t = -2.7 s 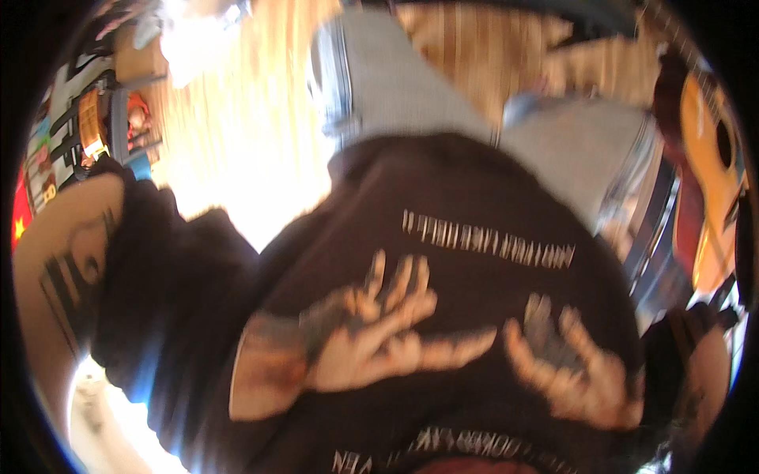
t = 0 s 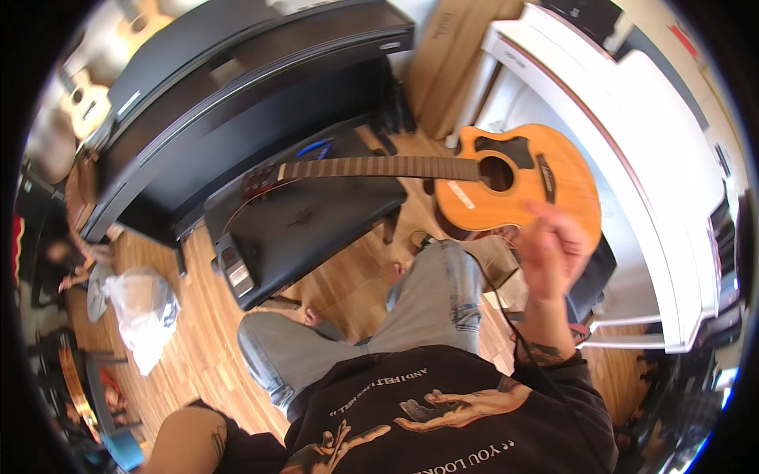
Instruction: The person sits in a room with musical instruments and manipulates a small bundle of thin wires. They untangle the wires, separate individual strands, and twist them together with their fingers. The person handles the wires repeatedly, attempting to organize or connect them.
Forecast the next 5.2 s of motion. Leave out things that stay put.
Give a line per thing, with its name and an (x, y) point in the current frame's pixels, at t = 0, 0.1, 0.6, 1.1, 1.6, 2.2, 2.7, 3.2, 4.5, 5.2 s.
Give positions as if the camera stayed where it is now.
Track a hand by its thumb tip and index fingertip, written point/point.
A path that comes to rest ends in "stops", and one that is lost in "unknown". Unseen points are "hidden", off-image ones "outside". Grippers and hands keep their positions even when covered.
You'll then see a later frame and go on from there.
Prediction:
small black and grey box: (237, 273) (237, 273) (228, 261) (307, 250) (546, 268) (611, 262) (602, 255) (628, 265) hidden hidden
right hand: (537, 235)/(531, 204) (504, 237)/(500, 217) (514, 254)/(510, 241) (484, 261)/(479, 244) (529, 288)/(531, 273) (606, 263)/(603, 280) (609, 254)/(610, 274) (664, 209)/(648, 216) (286, 192)/(287, 182) (301, 195)/(296, 193)

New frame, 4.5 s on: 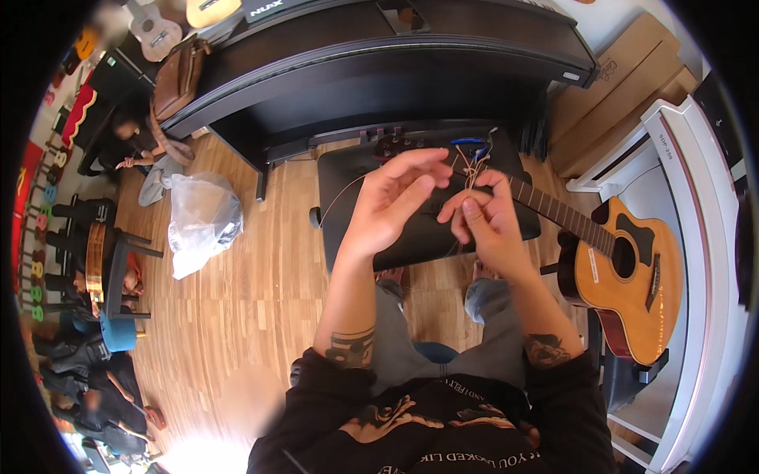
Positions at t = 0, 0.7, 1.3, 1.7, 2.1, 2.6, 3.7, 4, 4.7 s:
tangled bundle of guitar strings: (470, 180) (456, 175) (461, 182) (456, 181) (451, 183) (443, 188) (430, 194) (423, 201) (462, 187)
left hand: (435, 194)/(447, 162) (454, 187)/(450, 178) (456, 191)/(450, 183) (451, 189)/(447, 181) (434, 179)/(422, 158) (424, 172)/(419, 160) (418, 177)/(410, 161) (404, 171)/(401, 163) (459, 201)/(457, 192)
right hand: (470, 198)/(474, 187) (463, 197)/(456, 190) (467, 196)/(460, 191) (462, 196)/(457, 191) (459, 198)/(457, 194) (451, 204)/(451, 199) (444, 207)/(443, 207) (440, 214)/(440, 213) (471, 193)/(468, 187)

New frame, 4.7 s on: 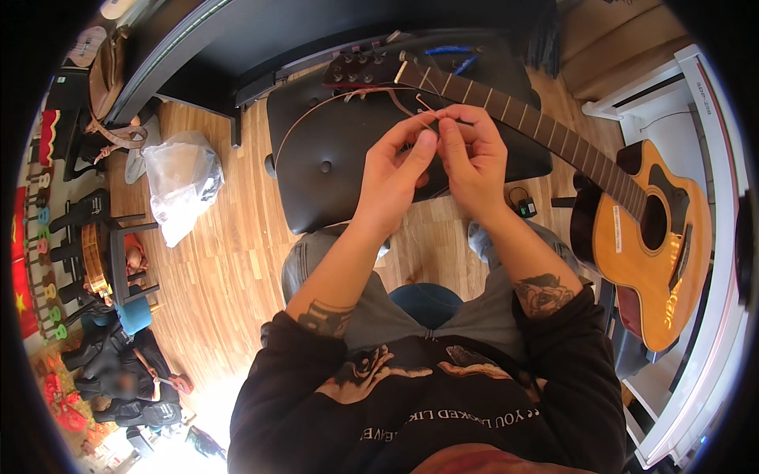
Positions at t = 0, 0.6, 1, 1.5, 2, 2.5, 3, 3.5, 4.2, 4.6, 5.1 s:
tangled bundle of guitar strings: (432, 116) (425, 154) (355, 278) outside outside outside (363, 436) (379, 410) (395, 401) (405, 396) (369, 312)
left hand: (428, 138)/(426, 123) (316, 100)/(335, 90) (89, 235)/(98, 208) (74, 352)/(71, 337) (56, 379)/(54, 367) (52, 330)/(50, 323) (119, 328)/(116, 323) (128, 351)/(124, 345) (162, 342)/(163, 337) (139, 312)/(138, 304) (230, 256)/(220, 250)
right hand: (445, 125)/(441, 115) (483, 108)/(476, 107) (603, 137)/(596, 130) (733, 284)/(733, 277) unknown

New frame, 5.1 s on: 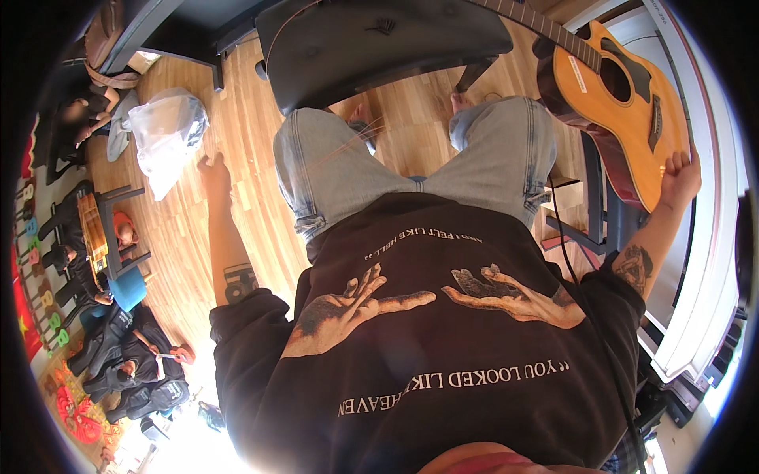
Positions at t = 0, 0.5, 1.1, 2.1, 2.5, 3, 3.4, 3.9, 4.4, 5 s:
tangled bundle of guitar strings: (359, 136) (403, 114) (470, 85) (420, 41) (412, 4) (357, 8) (411, 97) outside outside (355, 33)
left hand: (221, 155)/(211, 156) (428, 146)/(416, 109) (404, 94)/(412, 112) (319, 80)/(338, 71) (330, 37)/(321, 88) (248, 19)/(272, 67) (281, 18)/(296, 59) (310, 39)/(328, 68) (314, 44)/(320, 7) (357, 52)/(336, 3)
right hand: (690, 147)/(686, 147) (717, 231)/(708, 240) (658, 220)/(660, 227) (580, 28)/outside outside/(489, 64) outside/(469, 44) outside/(443, 31) outside/(478, 14) outside (417, 5)/(415, 8)

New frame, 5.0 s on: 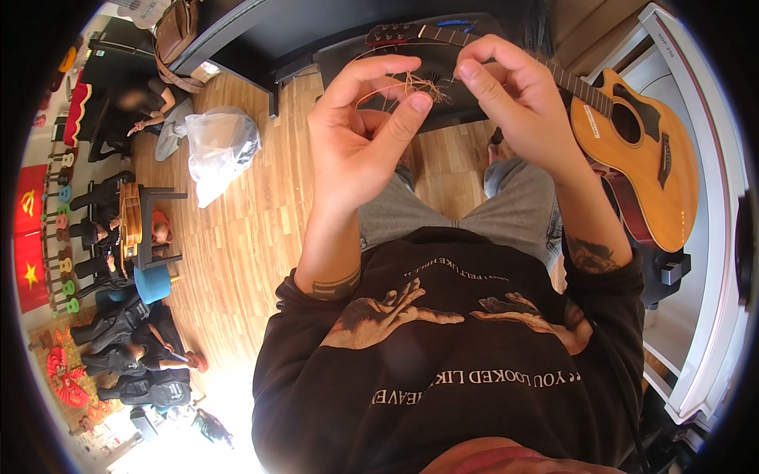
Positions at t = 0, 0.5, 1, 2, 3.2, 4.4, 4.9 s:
tangled bundle of guitar strings: (420, 88) (415, 90) (365, 90) (340, 107) (363, 108) (406, 124) (404, 123)
left hand: (421, 101)/(409, 65) (420, 101)/(413, 76) (357, 87)/(357, 82) (328, 103)/(325, 103) (365, 112)/(353, 100) (388, 130)/(392, 117) (390, 129)/(394, 116)
right hand: (461, 72)/(459, 73) (455, 99)/(456, 86) (460, 105)/(445, 88) (376, 105)/(376, 93) (396, 99)/(388, 99) (419, 123)/(420, 122) (420, 131)/(420, 128)

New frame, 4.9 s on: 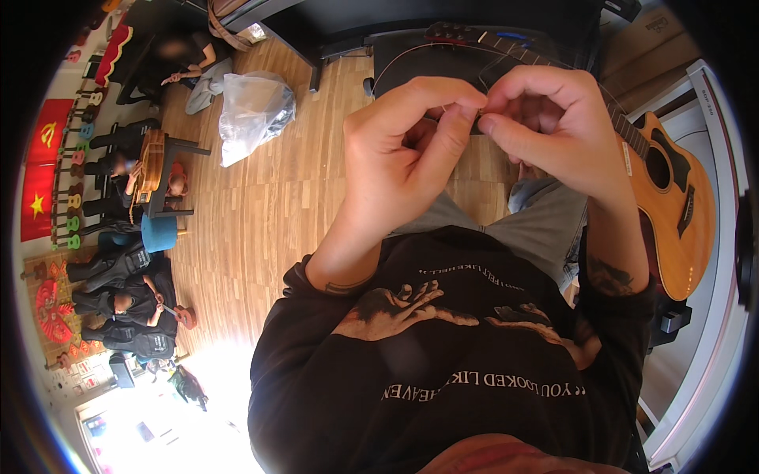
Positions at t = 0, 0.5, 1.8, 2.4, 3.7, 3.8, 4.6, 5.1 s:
tangled bundle of guitar strings: (479, 113) (476, 100) (394, 99) (398, 90) (484, 23) (485, 29) (490, 25) (492, 40)
left hand: (464, 115)/(470, 104) (452, 114)/(467, 101) (362, 102)/(365, 85) (367, 93)/(370, 80) (466, 19)/(471, 13) (472, 19)/(476, 16) (475, 21)/(484, 16) (494, 40)/(493, 31)
right hand: (492, 124)/(492, 121) (492, 102)/(486, 99) (479, 76)/(457, 63) (587, 94)/(581, 37) (488, 38)/(494, 15) (492, 39)/(491, 27) (502, 44)/(503, 37) (507, 45)/(502, 42)

